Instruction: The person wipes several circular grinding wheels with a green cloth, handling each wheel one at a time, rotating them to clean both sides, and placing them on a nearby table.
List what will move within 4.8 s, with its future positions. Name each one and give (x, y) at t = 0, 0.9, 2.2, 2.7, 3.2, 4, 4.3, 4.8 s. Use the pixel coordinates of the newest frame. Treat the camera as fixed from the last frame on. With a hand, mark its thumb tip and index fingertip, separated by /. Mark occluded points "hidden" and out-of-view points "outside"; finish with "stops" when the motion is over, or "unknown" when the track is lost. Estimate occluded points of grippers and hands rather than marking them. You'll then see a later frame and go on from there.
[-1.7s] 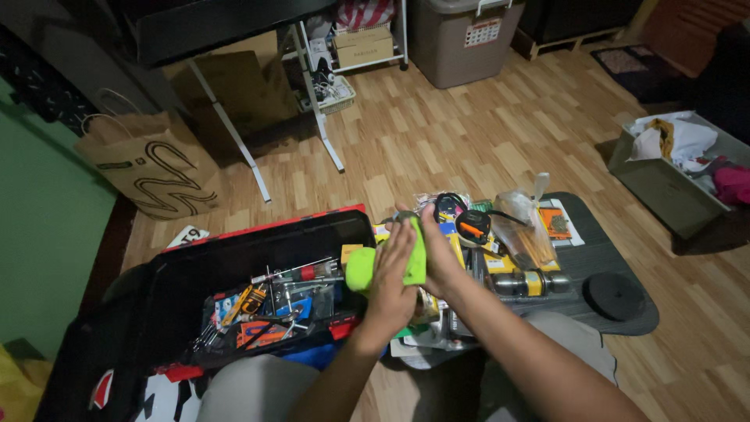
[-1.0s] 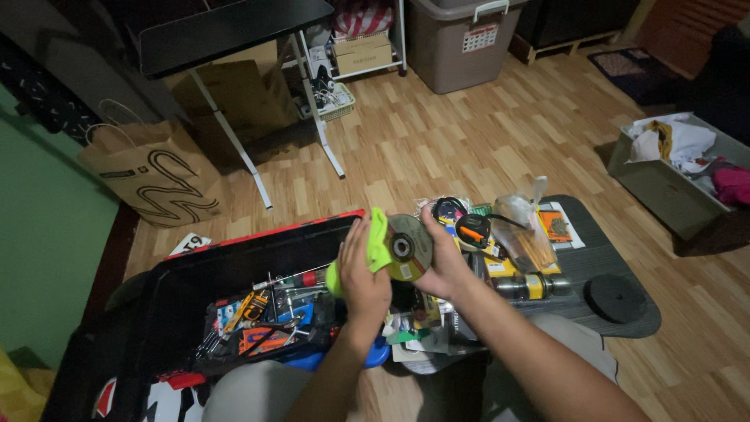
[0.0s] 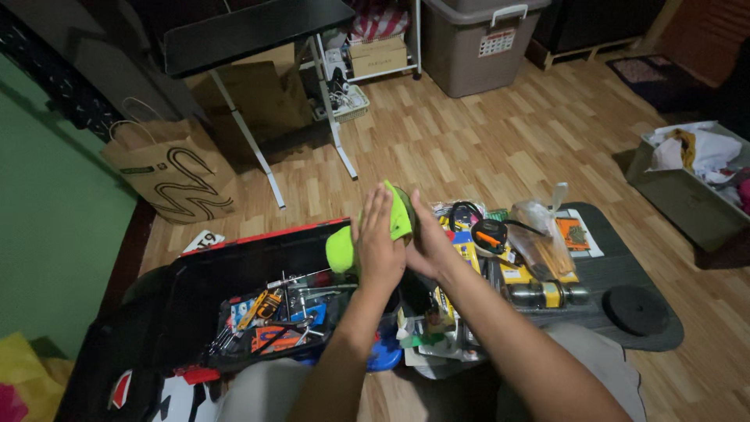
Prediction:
lime green cloth: (370, 227) (364, 225) (387, 230) (384, 233) (385, 233) (350, 225) (347, 213) (365, 238)
grinding wheel with yellow-gray label and black back: (402, 216) (402, 231) (414, 214) (410, 219) (413, 211) (402, 223) (404, 224) (411, 238)
left hand: (400, 232)/(389, 189) (387, 228)/(373, 188) (426, 255)/(429, 212) (380, 217)/(383, 213) (430, 249)/(428, 214) (337, 208)/(334, 198) (334, 223)/(331, 188) (385, 244)/(396, 213)
right hand: (417, 192)/(383, 189) (407, 198)/(374, 199) (440, 184)/(398, 198) (442, 182)/(399, 190) (444, 180)/(398, 193) (427, 185)/(397, 199) (424, 190)/(406, 201) (414, 202)/(403, 215)

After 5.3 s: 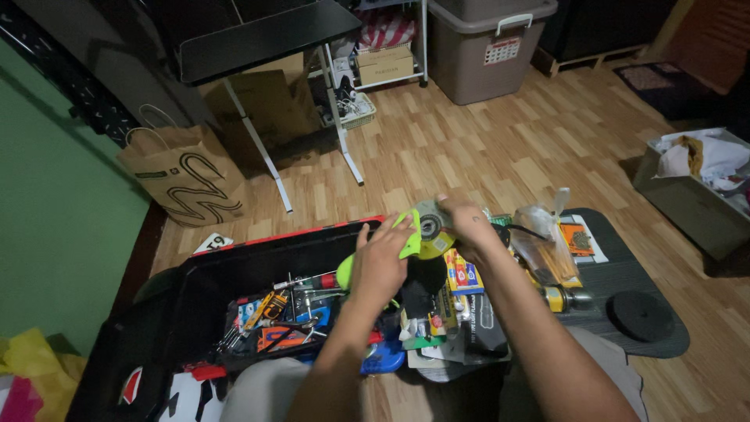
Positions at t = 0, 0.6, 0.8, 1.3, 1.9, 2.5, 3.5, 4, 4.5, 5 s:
lime green cloth: (383, 250) (401, 276) (406, 279) (395, 255) (381, 255) (405, 267) (378, 241) (376, 240) (369, 249) (425, 263)
grinding wheel with yellow-gray label and black back: (429, 227) (437, 213) (441, 211) (449, 195) (403, 206) (415, 200) (443, 210) (442, 214) (418, 232) (431, 219)
left hand: (402, 258)/(413, 231) (433, 275)/(439, 246) (440, 280)/(447, 251) (396, 250)/(393, 218) (414, 253)/(399, 218) (435, 258)/(437, 236) (370, 227)/(367, 207) (369, 225)/(365, 204) (417, 244)/(404, 208) (423, 244)/(424, 238)
right hand: (440, 196)/(432, 207) (459, 191)/(453, 211) (466, 190)/(458, 211) (477, 181)/(459, 191) (429, 196)/(405, 196) (448, 188)/(425, 190) (478, 181)/(426, 190) (479, 185)/(424, 180) (430, 204)/(396, 203) (456, 189)/(425, 184)

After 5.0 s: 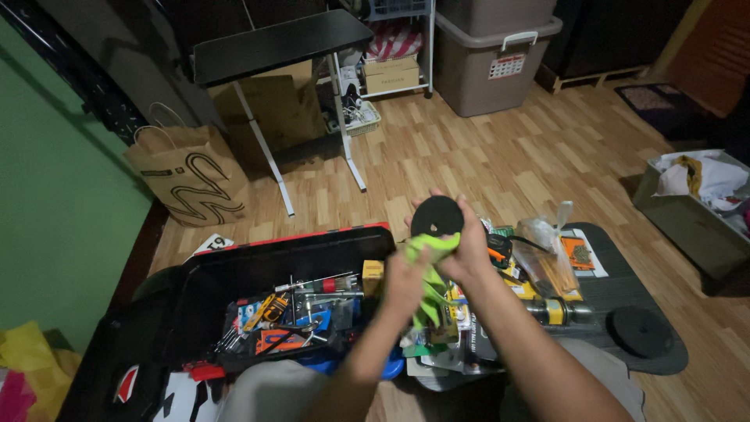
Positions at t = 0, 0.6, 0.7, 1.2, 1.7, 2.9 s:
lime green cloth: (429, 268) (399, 248) (407, 237) (436, 255) (395, 256) (426, 277)
grinding wheel with yellow-gray label and black back: (436, 225) (420, 225) (423, 223) (441, 215) (440, 226) (455, 215)
left hand: (427, 250)/(428, 244) (390, 224)/(398, 220) (411, 232)/(410, 210) (441, 247)/(442, 224) (378, 219)/(383, 219) (413, 235)/(420, 236)
right hand: (461, 197)/(430, 191) (432, 207)/(421, 193) (425, 213)/(418, 196) (456, 199)/(443, 186) (466, 190)/(434, 184) (487, 190)/(459, 176)

